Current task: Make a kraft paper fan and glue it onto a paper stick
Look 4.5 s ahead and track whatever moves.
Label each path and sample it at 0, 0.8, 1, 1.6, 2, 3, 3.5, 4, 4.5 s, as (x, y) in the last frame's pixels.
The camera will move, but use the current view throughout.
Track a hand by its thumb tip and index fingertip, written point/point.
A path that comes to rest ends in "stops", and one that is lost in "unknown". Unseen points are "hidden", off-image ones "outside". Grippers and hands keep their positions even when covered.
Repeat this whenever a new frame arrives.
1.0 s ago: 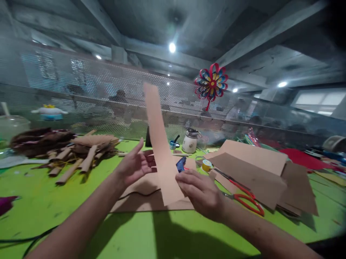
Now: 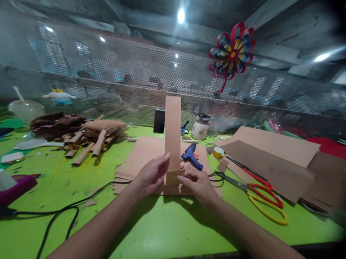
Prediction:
kraft paper strip: (173, 138) (183, 144) (182, 139) (179, 140) (180, 141) (177, 142) (175, 141) (175, 141) (180, 148)
left hand: (171, 156)/(177, 154) (180, 164)/(184, 165) (185, 172)/(185, 162) (187, 175)/(186, 168) (187, 174)/(187, 170) (187, 175)/(185, 169) (188, 176)/(186, 168) (187, 173)/(187, 169) (176, 159)/(188, 171)
right hand: (178, 179)/(181, 185) (183, 175)/(186, 184) (185, 174)/(188, 183) (184, 175)/(189, 181) (184, 180)/(190, 183) (185, 175)/(189, 176) (185, 175)/(184, 173) (186, 174)/(186, 169) (183, 177)/(178, 178)

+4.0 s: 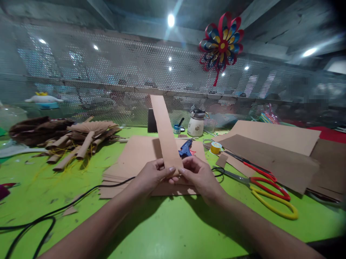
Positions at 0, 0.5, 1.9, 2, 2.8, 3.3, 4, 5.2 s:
kraft paper strip: (165, 135) (172, 142) (165, 135) (162, 131) (161, 129) (161, 132) (159, 130) (163, 138)
left hand: (180, 169)/(181, 165) (167, 154)/(182, 167) (174, 172)/(176, 159) (175, 171)/(174, 157) (177, 171)/(176, 154) (179, 171)/(174, 156) (176, 166)/(175, 158) (169, 159)/(169, 155)
right hand: (179, 169)/(181, 165) (175, 173)/(170, 176) (174, 180)/(171, 181) (174, 177)/(172, 181) (177, 167)/(182, 175) (177, 169)/(184, 174) (176, 174)/(183, 176) (175, 188)/(167, 187)

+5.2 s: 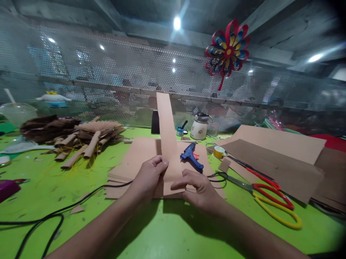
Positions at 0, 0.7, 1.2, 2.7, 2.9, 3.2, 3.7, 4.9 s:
kraft paper strip: (169, 141) (168, 139) (170, 145) (172, 158) stops
left hand: (175, 162)/(174, 158) (177, 163)/(172, 170) (186, 175)/(179, 160) (180, 167)/(176, 169) (181, 168)/(174, 171) (184, 171)/(176, 169) (186, 176)/(181, 167) (186, 177)/(180, 163)
right hand: (180, 191)/(172, 190) (178, 178)/(183, 186) (181, 175)/(185, 180) (180, 176)/(180, 180) (179, 173)/(181, 178) (180, 174)/(184, 181) (180, 175)/(183, 180) (183, 171)/(189, 176)

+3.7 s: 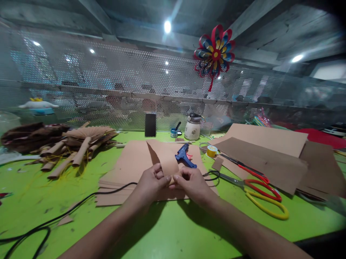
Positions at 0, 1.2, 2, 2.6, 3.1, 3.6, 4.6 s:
kraft paper strip: (164, 158) (165, 158) (169, 158) (165, 156) (168, 155) (167, 156) (173, 160)
left hand: (178, 178)/(173, 169) (178, 179)/(173, 165) (178, 178)/(176, 188) (179, 176)/(175, 186) (181, 176)/(176, 187) (177, 175)/(174, 181) (170, 167)/(166, 176)
right hand: (173, 177)/(176, 182) (175, 173)/(182, 177) (176, 172)/(184, 176) (174, 173)/(177, 178) (174, 172)/(177, 178) (178, 166)/(176, 180) (174, 170)/(178, 180)

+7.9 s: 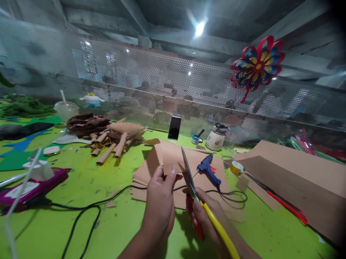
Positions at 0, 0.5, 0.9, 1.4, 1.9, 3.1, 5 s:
kraft paper strip: (167, 157) (167, 157) (167, 157) (167, 158) (164, 159) (163, 155) (177, 162)
scissors with red and yellow handles: (196, 196) (196, 198) (196, 199) (196, 203) (193, 209) (193, 213) (182, 203)
left hand: (180, 168)/(177, 165) (179, 168)/(178, 166) (180, 169)/(178, 168) (179, 169)/(177, 169) (176, 170)/(176, 165) (173, 172)/(172, 176) (170, 170)/(165, 177)
right hand: (192, 199)/(184, 195) (194, 199)/(184, 195) (194, 198)/(183, 197) (196, 205)/(186, 202) (198, 207)/(185, 204) (193, 213)/(186, 215) (191, 208)/(185, 215)

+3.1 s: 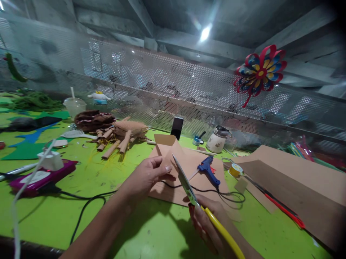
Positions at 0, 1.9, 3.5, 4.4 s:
kraft paper strip: (168, 151) (180, 159) (181, 163) (183, 160)
scissors with red and yellow handles: (195, 201) (190, 196) (189, 189) (188, 185)
left hand: (176, 167)/(175, 170) (173, 166)/(168, 172) (171, 170)/(170, 172) (174, 162)/(172, 169)
right hand: (194, 205)/(187, 209) (192, 200)/(185, 208) (188, 195)/(185, 197) (185, 188)/(179, 188)

